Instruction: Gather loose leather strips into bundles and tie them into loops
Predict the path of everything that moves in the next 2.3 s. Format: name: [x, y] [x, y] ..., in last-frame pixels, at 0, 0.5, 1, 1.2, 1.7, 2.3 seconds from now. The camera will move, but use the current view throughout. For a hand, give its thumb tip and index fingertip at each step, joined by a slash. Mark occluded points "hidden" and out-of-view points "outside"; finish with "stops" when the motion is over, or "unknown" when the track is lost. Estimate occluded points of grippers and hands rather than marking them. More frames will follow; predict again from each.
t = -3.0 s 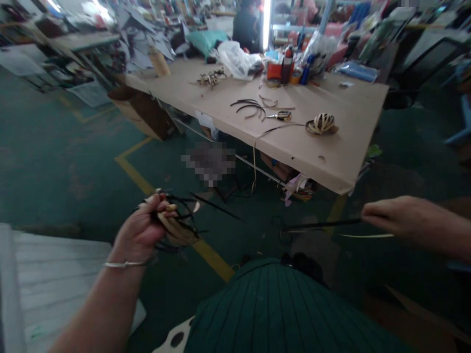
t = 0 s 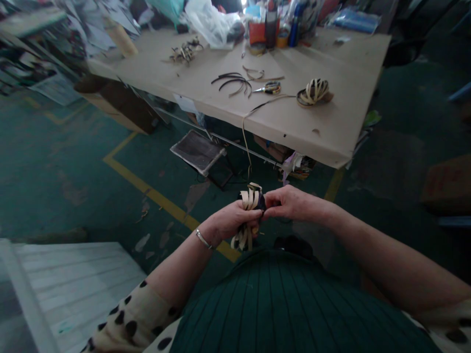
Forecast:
bundle of black and tan leather strips: [249, 214] [146, 208] [178, 209] [190, 210] [255, 216] [249, 225]
right hand: [266, 213]/[272, 212] [311, 207]/[313, 212] [323, 202]/[322, 205] [300, 211]/[302, 214] [268, 218]/[272, 220] [289, 222]/[294, 224]

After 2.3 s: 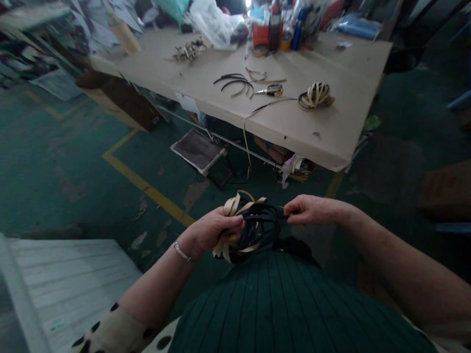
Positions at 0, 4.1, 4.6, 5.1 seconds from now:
bundle of black and tan leather strips: [247, 226] hidden [193, 191] [234, 206]

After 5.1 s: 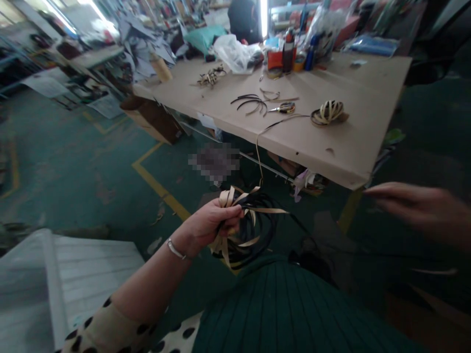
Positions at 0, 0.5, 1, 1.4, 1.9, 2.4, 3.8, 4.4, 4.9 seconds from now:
bundle of black and tan leather strips: [244, 226] [242, 230] [184, 212] [238, 217] [268, 221] [259, 220] [255, 188] [206, 194] [158, 199]
left hand: [245, 211]/[241, 215] [239, 213]/[235, 218] [159, 196]/[156, 196] [236, 198]/[237, 202] [281, 204]/[281, 208] [273, 198]/[272, 202] unknown
right hand: [334, 207]/[326, 198] [280, 227]/[282, 233] [369, 225]/[371, 233] [312, 231]/[304, 232] [276, 219]/[280, 214] [297, 217]/[298, 223] [310, 206]/[306, 204] unknown

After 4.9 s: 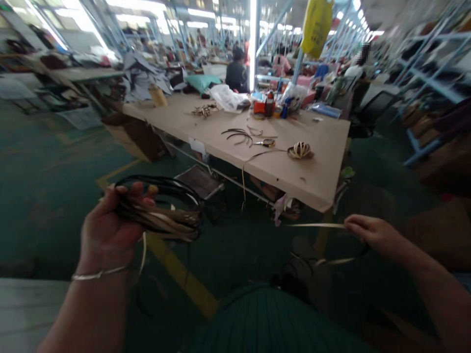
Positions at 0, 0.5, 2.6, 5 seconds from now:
bundle of black and tan leather strips: [158, 211] [249, 236] hidden [175, 229]
left hand: [117, 194]/[125, 194] [263, 216]/[261, 221] unknown
right hand: [346, 227]/[344, 231] [264, 232]/[262, 236] [332, 249]/[334, 256] [350, 240]/[350, 245]

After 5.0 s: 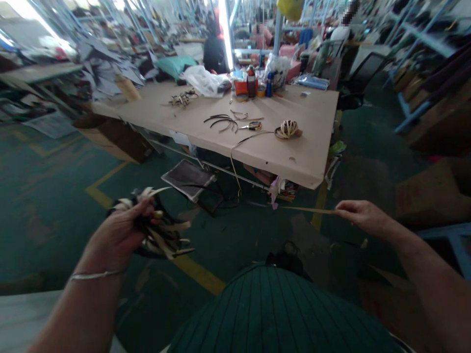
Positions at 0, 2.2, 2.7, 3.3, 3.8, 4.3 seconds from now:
bundle of black and tan leather strips: [155, 227] [129, 228] [255, 226] [251, 237] [162, 219] [140, 235]
left hand: [150, 203]/[147, 203] [123, 210]/[121, 208] [259, 214]/[257, 210] [247, 227]/[242, 232] [118, 220]/[122, 213] [119, 221]/[123, 216]
right hand: [334, 211]/[336, 216] [327, 218]/[330, 226] [256, 225]/[260, 231] [275, 224]/[283, 226] [331, 220]/[336, 226] [342, 214]/[345, 219]

